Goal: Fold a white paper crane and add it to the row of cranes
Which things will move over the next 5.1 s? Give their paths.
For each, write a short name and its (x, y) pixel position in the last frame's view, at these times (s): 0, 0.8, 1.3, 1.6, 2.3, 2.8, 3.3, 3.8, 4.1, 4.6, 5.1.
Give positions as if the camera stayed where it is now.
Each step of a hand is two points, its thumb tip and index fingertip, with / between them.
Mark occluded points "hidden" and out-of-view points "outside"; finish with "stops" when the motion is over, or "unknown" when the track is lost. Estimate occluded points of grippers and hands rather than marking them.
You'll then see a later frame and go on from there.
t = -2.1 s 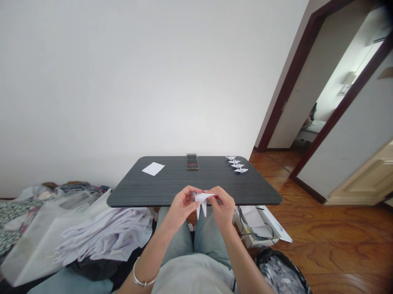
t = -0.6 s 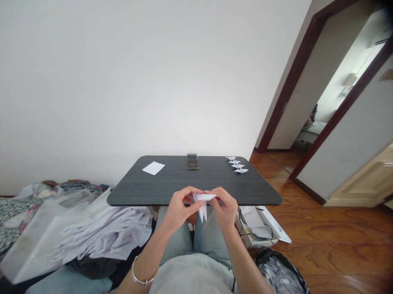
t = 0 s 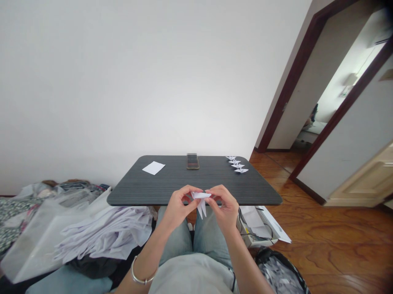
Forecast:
partly folded white paper crane: (201, 200) (201, 201) (198, 193) (195, 191) (196, 191) (197, 191) (199, 191) (199, 189) (201, 189) (199, 192) (198, 194)
left hand: (200, 199)/(203, 193) (202, 198)/(205, 195) (196, 192)/(200, 186) (195, 191)/(197, 186) (194, 192)/(201, 191) (195, 190)/(191, 177) (196, 192)/(193, 186) (201, 199)/(196, 189) (204, 203)/(200, 191) (197, 193)/(194, 182) (196, 192)/(197, 190)
right hand: (206, 197)/(205, 195) (208, 195)/(207, 198) (204, 197)/(203, 201) (199, 203)/(198, 204) (201, 195)/(199, 198) (200, 192)/(200, 196) (204, 190)/(203, 195) (205, 190)/(204, 195) (205, 190)/(206, 195) (205, 191)/(204, 197) (203, 196)/(202, 191)

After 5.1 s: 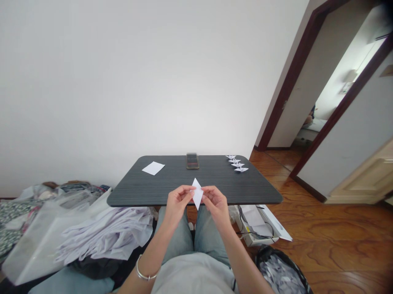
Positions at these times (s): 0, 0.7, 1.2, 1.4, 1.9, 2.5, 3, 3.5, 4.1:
partly folded white paper crane: (197, 194) (200, 194) (198, 195) (198, 195) (197, 195) (196, 198) stops
left hand: (196, 192)/(196, 189) (197, 196)/(200, 189) (197, 196)/(197, 195) (196, 195)/(196, 192) (195, 193)/(192, 196) (196, 192)/(194, 195) (194, 189)/(191, 196) stops
right hand: (203, 195)/(201, 191) (204, 194)/(201, 193) (201, 196)/(199, 196) (202, 194)/(201, 196) (201, 193)/(202, 197) (200, 194)/(203, 193) (195, 198)/(197, 204) (193, 201)/(199, 208) (194, 200)/(200, 207)

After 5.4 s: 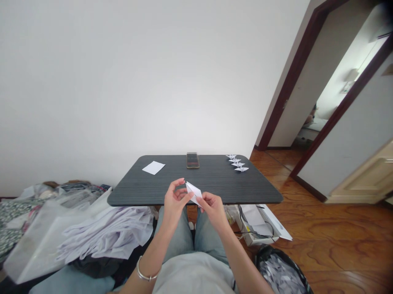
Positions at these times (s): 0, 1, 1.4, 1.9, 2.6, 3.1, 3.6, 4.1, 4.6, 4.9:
left hand: (193, 193)/(184, 181) (185, 186)/(182, 180) (193, 192)/(185, 179) (195, 195)/(189, 181) (199, 197)/(192, 201) (200, 198)/(197, 195) (196, 197)/(195, 199) (194, 199)/(195, 201) stops
right hand: (196, 197)/(201, 207) (197, 197)/(199, 206) (198, 197)/(199, 205) (201, 195)/(199, 196) (205, 192)/(205, 195) (201, 195)/(200, 196) (201, 196)/(203, 200) (201, 198)/(203, 202) (201, 199)/(203, 204) (199, 201)/(202, 205)

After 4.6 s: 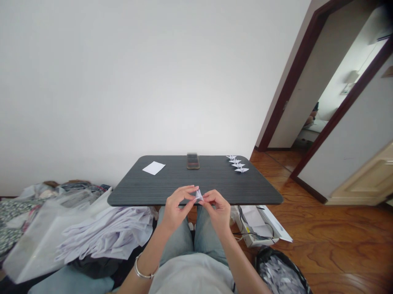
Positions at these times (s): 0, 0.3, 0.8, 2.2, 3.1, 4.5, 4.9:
partly folded white paper crane: (199, 196) (198, 197) (198, 198) (194, 202) (192, 205) (194, 200) (195, 201)
left hand: (194, 200)/(195, 202) (192, 200)/(194, 202) (193, 200)/(192, 199) (195, 192)/(194, 198) (193, 188)/(193, 193) (195, 195)/(193, 195) (195, 196)/(193, 192)
right hand: (201, 200)/(203, 205) (199, 202)/(202, 206) (200, 203)/(204, 207) (198, 200)/(199, 205) (195, 201)/(196, 207) (200, 203)/(196, 199) (202, 200)/(198, 200)

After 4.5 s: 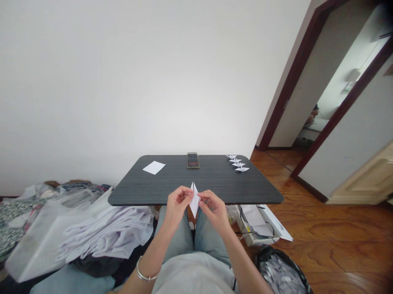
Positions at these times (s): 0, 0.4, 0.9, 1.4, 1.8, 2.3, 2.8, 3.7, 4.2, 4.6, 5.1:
partly folded white paper crane: (194, 199) (195, 200) (196, 201) (196, 198) (192, 193) (193, 200) (196, 201) (198, 204) stops
left hand: (195, 194)/(193, 194) (195, 195)/(193, 191) (196, 197)/(196, 198) (197, 197)/(194, 194) (193, 193)/(187, 184) (194, 197)/(193, 190) (197, 202)/(198, 200) (197, 203)/(196, 203) (198, 203)/(198, 202) (198, 202)/(198, 203) (198, 204)/(200, 205)
right hand: (200, 202)/(196, 198) (202, 199)/(198, 199) (201, 199)/(200, 200) (201, 199)/(203, 198) (195, 202)/(198, 202) (201, 200)/(200, 202) (201, 201)/(202, 200) (204, 199)/(203, 198) (206, 199)/(205, 196) (209, 198)/(205, 195) (210, 198)/(207, 196)

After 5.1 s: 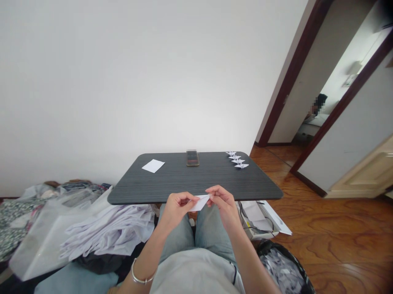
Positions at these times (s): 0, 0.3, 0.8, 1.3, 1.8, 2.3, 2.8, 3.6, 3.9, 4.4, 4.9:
right hand: (210, 195)/(207, 193) (208, 191)/(205, 194) (206, 194)/(205, 202) (202, 197)/(202, 204) (203, 196)/(203, 204) (204, 195)/(204, 204) (204, 194)/(204, 205) (204, 200)/(203, 201) (207, 196)/(205, 204) stops

